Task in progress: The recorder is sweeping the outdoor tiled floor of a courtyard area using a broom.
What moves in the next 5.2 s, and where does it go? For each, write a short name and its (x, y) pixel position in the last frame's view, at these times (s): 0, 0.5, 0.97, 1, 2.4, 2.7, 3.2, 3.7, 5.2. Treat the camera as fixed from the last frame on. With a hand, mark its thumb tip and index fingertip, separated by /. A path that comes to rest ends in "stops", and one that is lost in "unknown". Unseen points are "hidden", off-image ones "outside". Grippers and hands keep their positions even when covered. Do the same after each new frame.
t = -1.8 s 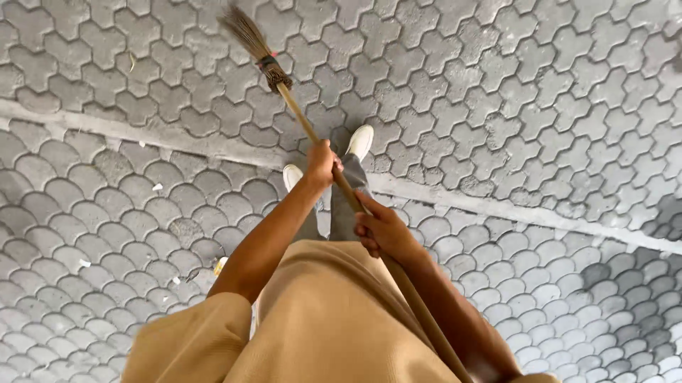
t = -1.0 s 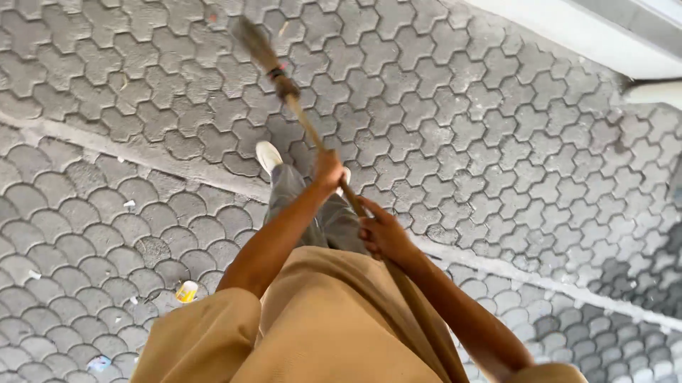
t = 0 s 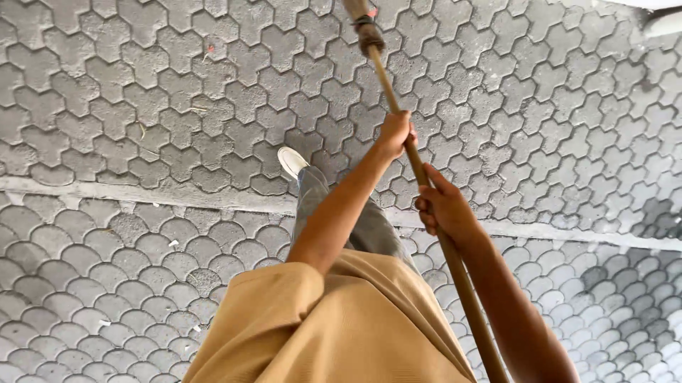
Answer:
wooden-handled stick broom: (393, 106) (289, 123) (296, 98) (282, 104) (27, 42) (43, 165) (244, 281) (342, 337) (126, 13)
left hand: (404, 114)/(407, 123) (313, 133)/(319, 142) (319, 107)/(322, 114) (304, 112)/(307, 119) (86, 66)/(99, 63) (104, 172)/(112, 163) (253, 285)/(251, 278) (346, 330)/(340, 319) outside
right hand: (421, 189)/(423, 164) (339, 195)/(336, 172) (329, 157)/(325, 144) (315, 162)/(311, 148) outside outside (246, 63)/(232, 98) (394, 105)/(382, 142) (147, 2)/outside

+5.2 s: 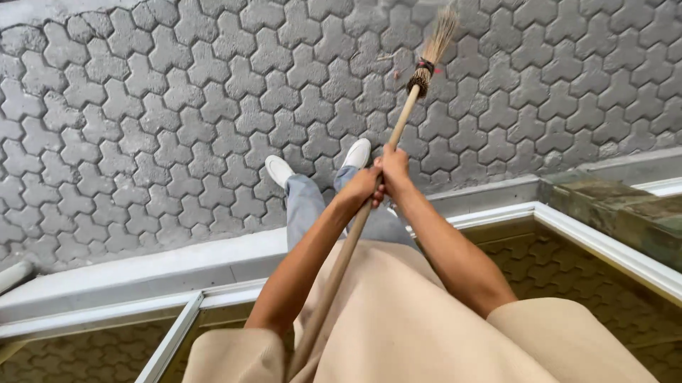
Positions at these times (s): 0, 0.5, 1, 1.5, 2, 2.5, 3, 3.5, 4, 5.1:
wooden-handled stick broom: (394, 138) (300, 172) (343, 136) (404, 138) (252, 111) (348, 66) (228, 78) outside outside outside
left hand: (378, 169)/(382, 186) (299, 210)/(312, 222) (332, 188)/(341, 202) (388, 171)/(395, 184) (251, 151)/(265, 163) (322, 101)/(332, 117) (217, 102)/(234, 118) (243, 34)/(256, 48) (279, 21)/(292, 36) outside
right hand: (381, 152)/(376, 160) (294, 189)/(298, 187) (333, 156)/(337, 158) (392, 148)/(394, 151) (245, 132)/(254, 131) (333, 91)/(339, 94) (227, 101)/(235, 97) (253, 27)/(260, 21) (297, 28)/(305, 23) outside

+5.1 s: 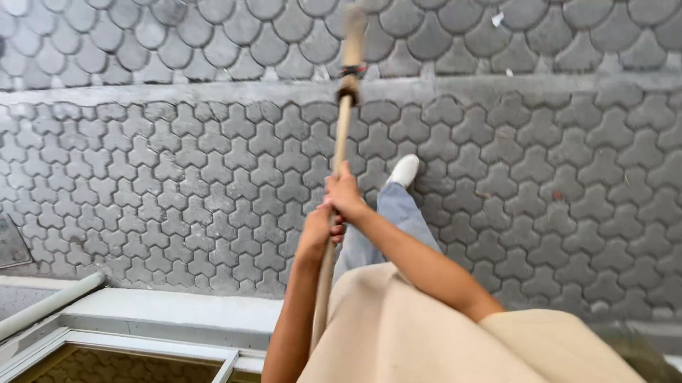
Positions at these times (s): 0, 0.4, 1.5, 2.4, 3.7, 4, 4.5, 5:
wooden-handled stick broom: (340, 154) (407, 161) (412, 93) (351, 39) (392, 24) outside outside outside
left hand: (327, 202)/(335, 210) (389, 187)/(398, 196) (387, 137)/(393, 147) (326, 77)/(332, 91) (374, 47)/(383, 65) (357, 25)/(365, 38) (356, 10)/(369, 24) outside/(315, 4)
right hand: (330, 181)/(341, 165) (393, 177)/(394, 171) (393, 122)/(407, 111) (340, 64)/(347, 62) (382, 42)/(391, 43) (377, 17)/(381, 19) (363, 23)/(364, 20) outside

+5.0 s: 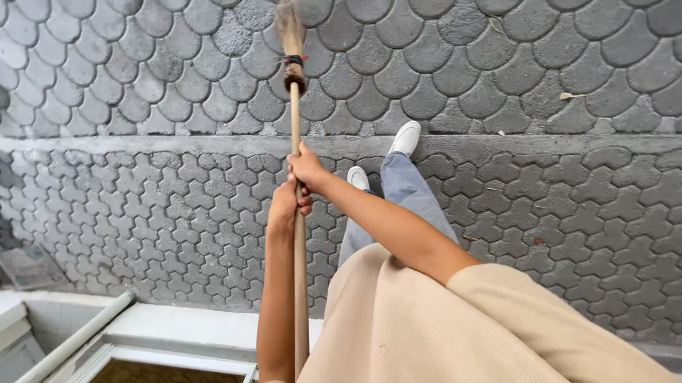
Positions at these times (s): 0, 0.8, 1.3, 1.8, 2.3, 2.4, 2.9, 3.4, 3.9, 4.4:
wooden-handled stick broom: (295, 138) (316, 124) (414, 90) (307, 59) outside (251, 3) outside outside (507, 41) outside
left hand: (293, 175)/(304, 184) (314, 163)/(325, 172) (385, 130)/(390, 143) (291, 96)/(306, 112) (274, 54)/(283, 67) (233, 49)/(245, 62) (367, 20)/(373, 42) (371, 8)/(363, 31) (459, 59)/(436, 74) (658, 166)/(620, 167)
right hand: (293, 158)/(300, 143) (315, 143)/(324, 126) (397, 116)/(413, 105) (300, 84)/(306, 75) (300, 23)/(295, 34) (247, 38)/(268, 28) (381, 17)/(401, 16) (473, 22)/(468, 18) (530, 155)/(524, 143) (649, 266)/(642, 253)

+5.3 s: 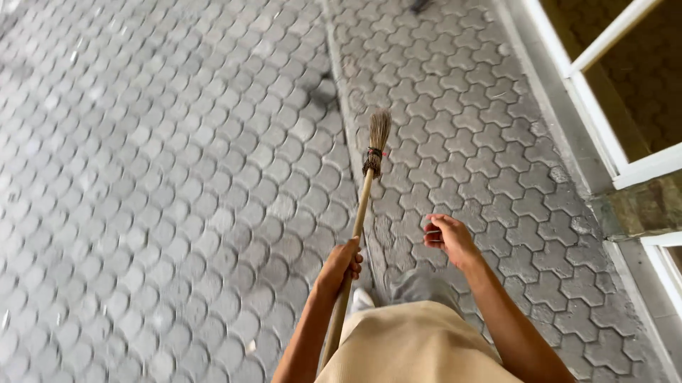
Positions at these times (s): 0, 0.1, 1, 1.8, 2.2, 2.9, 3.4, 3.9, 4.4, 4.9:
wooden-handled stick broom: (361, 213) (368, 173) outside outside outside outside outside outside (427, 49) (469, 214)
left hand: (357, 239)/(360, 253) (361, 196)/(363, 211) outside outside outside outside outside outside (450, 39)/(449, 44) (481, 187)/(478, 187)
right hand: (434, 219)/(428, 218) (439, 190)/(434, 189) outside outside outside outside outside outside (395, 35)/(402, 33) (418, 197)/(421, 188)

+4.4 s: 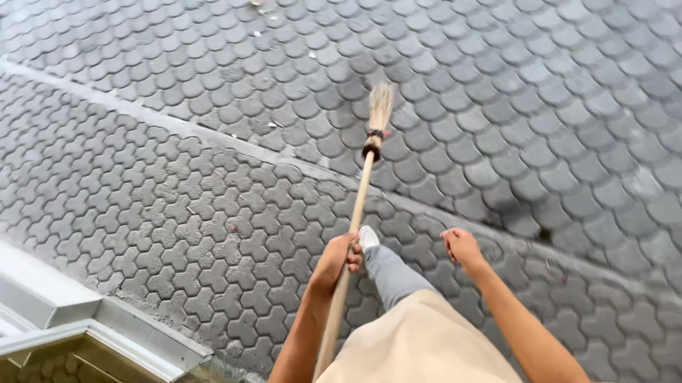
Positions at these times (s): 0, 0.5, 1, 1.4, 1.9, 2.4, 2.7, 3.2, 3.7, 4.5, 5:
wooden-handled stick broom: (360, 202) (203, 140) (114, 88) (78, 25) outside (47, 8) outside outside outside outside outside
left hand: (354, 231)/(358, 236) (212, 160)/(219, 166) (115, 102)/(125, 109) (80, 38)/(88, 45) (7, 7)/(13, 12) (20, 24)/(30, 29) outside outside/(29, 2) outside outside outside
right hand: (442, 230)/(440, 238) (245, 121)/(253, 131) (115, 61)/(124, 75) (76, 14)/(85, 32) (11, 8)/(18, 16) (37, 15)/(38, 21) outside outside/(35, 3) outside outside outside

